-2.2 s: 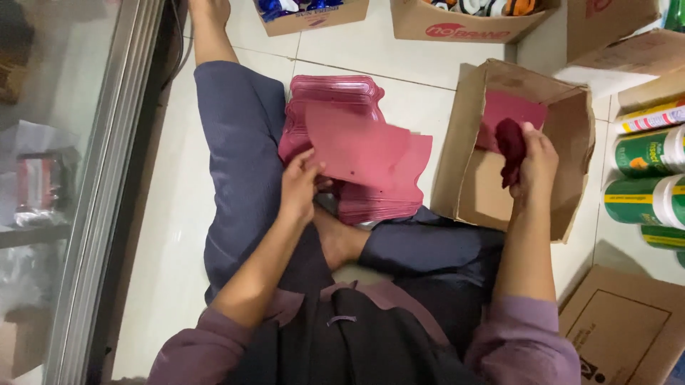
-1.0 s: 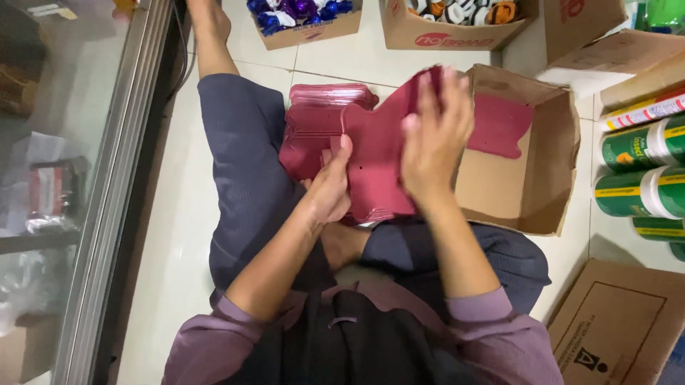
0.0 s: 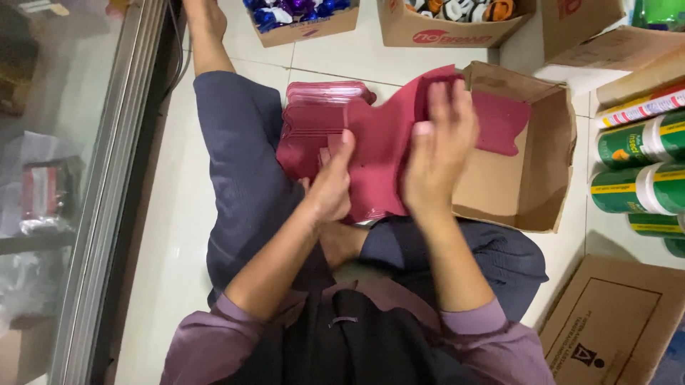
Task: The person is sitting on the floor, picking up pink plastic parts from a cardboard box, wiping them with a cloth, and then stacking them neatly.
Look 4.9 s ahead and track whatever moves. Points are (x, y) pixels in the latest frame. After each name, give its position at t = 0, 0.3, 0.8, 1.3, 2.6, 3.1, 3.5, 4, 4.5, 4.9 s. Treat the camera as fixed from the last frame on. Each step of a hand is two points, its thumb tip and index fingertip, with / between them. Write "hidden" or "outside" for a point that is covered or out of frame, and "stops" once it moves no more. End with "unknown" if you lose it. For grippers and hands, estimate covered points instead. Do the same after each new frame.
dark maroon cloth: (430, 94) (357, 121) (373, 112) (423, 131) (425, 224) (383, 188) (409, 121) (409, 137) (349, 138) (358, 175)
pink plastic sheet: (385, 150) (407, 124) (426, 144) (368, 115) (403, 144) (375, 167) (366, 174) (369, 169) (399, 174) (381, 150)
left hand: (340, 119)/(327, 134) (353, 120)/(340, 135) (353, 117)/(379, 132) (317, 101)/(358, 104) (362, 133)/(333, 151) (338, 140)/(366, 148) (332, 144)/(310, 173) (335, 143)/(328, 166) (341, 142)/(349, 158) (331, 131)/(353, 141)
right hand: (426, 126)/(449, 90) (362, 148)/(364, 108) (364, 139)/(364, 100) (408, 159)/(417, 126) (415, 187)/(427, 171) (362, 202)/(365, 174) (384, 157)/(397, 126) (380, 172)/(399, 140) (345, 177)/(344, 154) (358, 199)/(355, 177)

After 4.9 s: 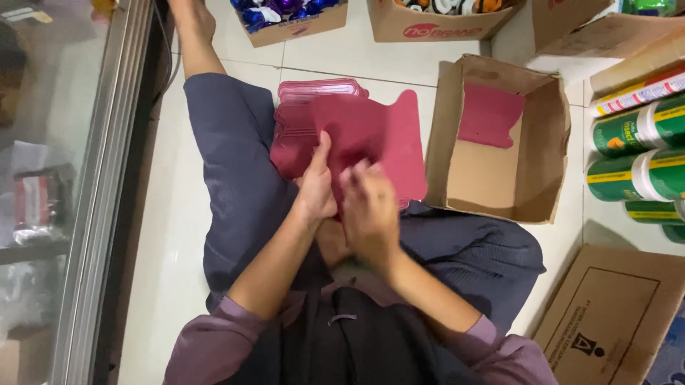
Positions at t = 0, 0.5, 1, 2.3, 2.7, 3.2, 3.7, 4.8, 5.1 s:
dark maroon cloth: (353, 171) (379, 177) (434, 205) (472, 168) (474, 153) (468, 159) (381, 151) (372, 129) (415, 118)
pink plastic sheet: (372, 144) (365, 140) (372, 136) (508, 115) (492, 111) stops
pink plastic sheet: (374, 188) (374, 188) (374, 188) (374, 188) (374, 188) (349, 133) (366, 131) (367, 154) (367, 158)
left hand: (325, 126)/(348, 137) (318, 120)/(353, 119) (354, 155)/(345, 129) (321, 180)/(292, 169) (321, 182)/(302, 179) (320, 167)/(309, 161) (315, 140)/(348, 142) (335, 138)/(334, 147) (334, 140)/(346, 149)
right hand: (353, 195)/(350, 173) (376, 204)/(369, 187) (449, 187)/(430, 184) (492, 142)/(494, 147) (482, 137)/(480, 145) (473, 139)/(469, 147) (384, 164)/(389, 135) (368, 156)/(372, 124) (408, 140)/(422, 106)

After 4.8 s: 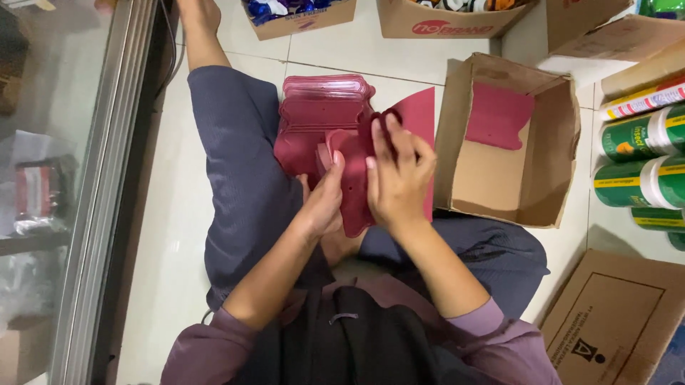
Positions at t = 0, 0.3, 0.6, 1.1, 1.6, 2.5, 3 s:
dark maroon cloth: (379, 128) (424, 117) (359, 161) (379, 128) (386, 99) (435, 154) (394, 195)
pink plastic sheet: (383, 160) (382, 164) (389, 143) (414, 157) (396, 140) (360, 104) (378, 154)
left hand: (342, 137)/(340, 145) (341, 139)/(352, 147) (335, 129)/(361, 138) (332, 126)/(377, 133) (346, 104)/(391, 114) (323, 87)/(344, 93) (346, 118)/(360, 126)
right hand: (375, 156)/(379, 122) (416, 141)/(431, 105) (352, 187)/(356, 150) (365, 157)/(366, 118) (373, 129)/(381, 89) (440, 158)/(439, 146) (386, 210)/(388, 182)

